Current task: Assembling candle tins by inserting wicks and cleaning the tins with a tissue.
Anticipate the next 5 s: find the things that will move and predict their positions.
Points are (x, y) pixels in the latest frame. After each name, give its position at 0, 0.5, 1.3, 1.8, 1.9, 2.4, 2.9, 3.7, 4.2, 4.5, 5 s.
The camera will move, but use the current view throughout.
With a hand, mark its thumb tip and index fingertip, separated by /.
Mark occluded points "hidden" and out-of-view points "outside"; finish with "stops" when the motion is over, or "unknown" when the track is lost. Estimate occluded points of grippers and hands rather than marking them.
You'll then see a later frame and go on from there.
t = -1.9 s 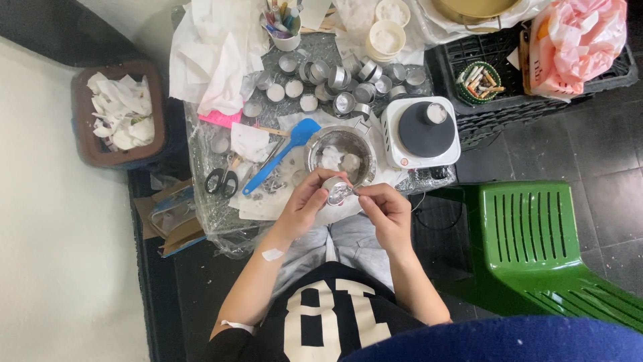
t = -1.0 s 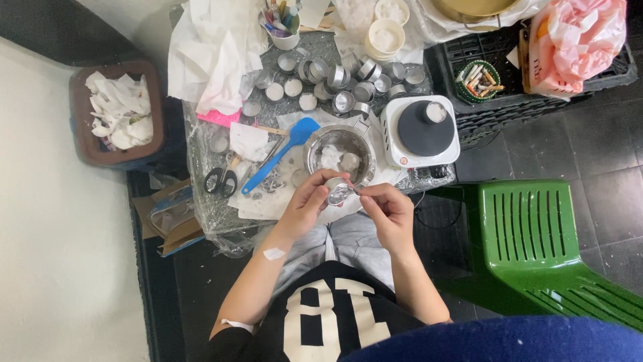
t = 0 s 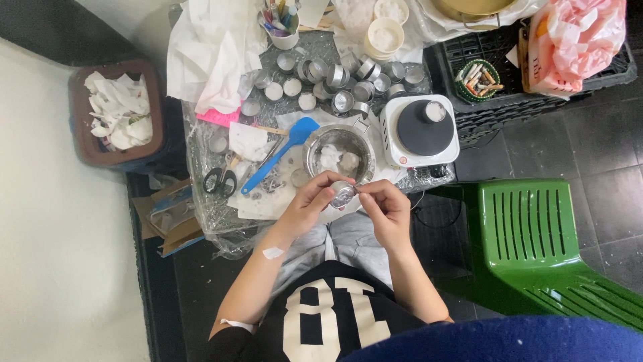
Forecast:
small aluminum candle tin: (342, 193) (341, 195) (342, 190) (342, 192) (341, 191) (332, 183) (266, 165) (287, 159) (307, 154) (322, 159) (328, 171)
thin metal pick tool: (357, 188) (360, 187) (367, 192) (372, 195) (371, 198) (387, 184) (341, 140) (372, 145) (396, 150) (385, 179) (391, 166)
white tissue sheet: (221, 78) (221, 78) (221, 78) (221, 78) (221, 78) (221, 78) (221, 78) (261, 96) (332, 168) (335, 182) (338, 188)
left hand: (333, 189)/(350, 183) (337, 212)/(337, 179) (338, 206)/(334, 176) (340, 209)/(327, 180) (340, 207)/(327, 178) (332, 198)/(320, 172) (261, 151)/(266, 135) (254, 128)/(260, 109) (308, 167)/(315, 140) (326, 173)/(317, 141) (339, 188)/(329, 154)
right hand: (363, 196)/(361, 193) (368, 197)/(367, 191) (374, 199)/(372, 197) (379, 199)/(376, 201) (373, 205)/(371, 206) (386, 188)/(383, 193) (341, 150)/(333, 153) (275, 128)/(298, 115) (341, 155)/(370, 158) (347, 175)/(364, 190) (343, 163)/(370, 181)

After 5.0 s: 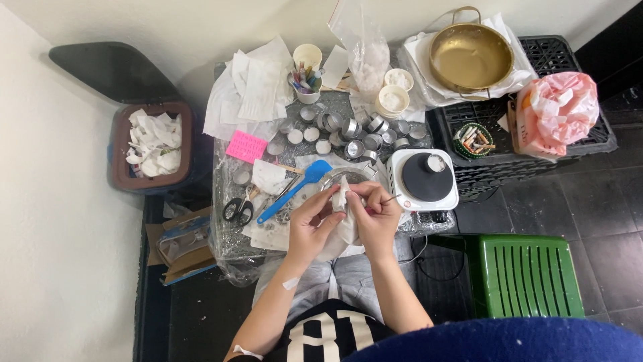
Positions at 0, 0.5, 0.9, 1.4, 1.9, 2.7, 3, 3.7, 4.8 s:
small aluminum candle tin: (337, 200) (343, 203) (340, 203) (340, 206) (343, 208) (344, 202) (351, 205) (398, 178) (427, 178)
thin metal pick tool: (391, 199) (393, 199) (372, 220) (374, 225) (419, 204) (387, 222) (411, 196) (493, 247) (507, 233)
white tissue sheet: (345, 216) (347, 225) (344, 227) (344, 233) (357, 229) (340, 240) (350, 226) (393, 257) (410, 240)
steel melting pot with wire handle: (345, 183) (345, 183) (345, 183) (345, 183) (345, 183) (345, 183) (345, 183) (345, 183) (364, 179)
left hand: (345, 216)/(338, 186) (344, 220)/(340, 190) (341, 218)/(336, 187) (340, 219)/(335, 191) (335, 223)/(338, 191) (343, 215)/(337, 192) (350, 219)/(336, 186) (404, 189)/(402, 162) (352, 229)/(333, 199)
right hand: (349, 194)/(372, 212) (360, 191)/(379, 211) (351, 205)/(372, 222) (353, 207)/(374, 224) (377, 204)/(394, 211) (355, 219)/(375, 228) (369, 199)/(387, 209) (444, 241)/(461, 251) (464, 226)/(479, 238)

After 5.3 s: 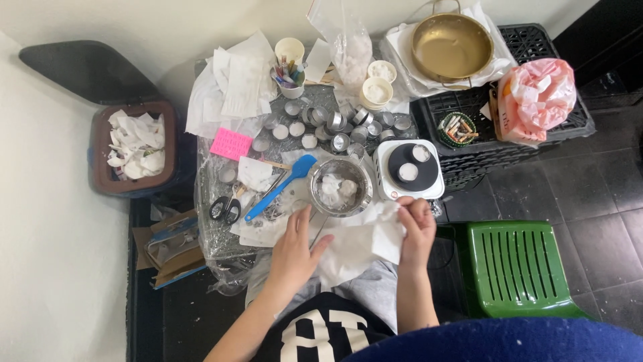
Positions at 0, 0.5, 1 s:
thin metal pick tool: (430, 212) (396, 201) (364, 191)
white tissue sheet: (360, 246) (284, 224) (249, 167)
left hand: (331, 237)/(305, 205) (283, 217)/(284, 202) (310, 173)/(301, 158)
right hand: (401, 210)/(417, 220) (364, 206)/(353, 219) (367, 204)/(362, 210)

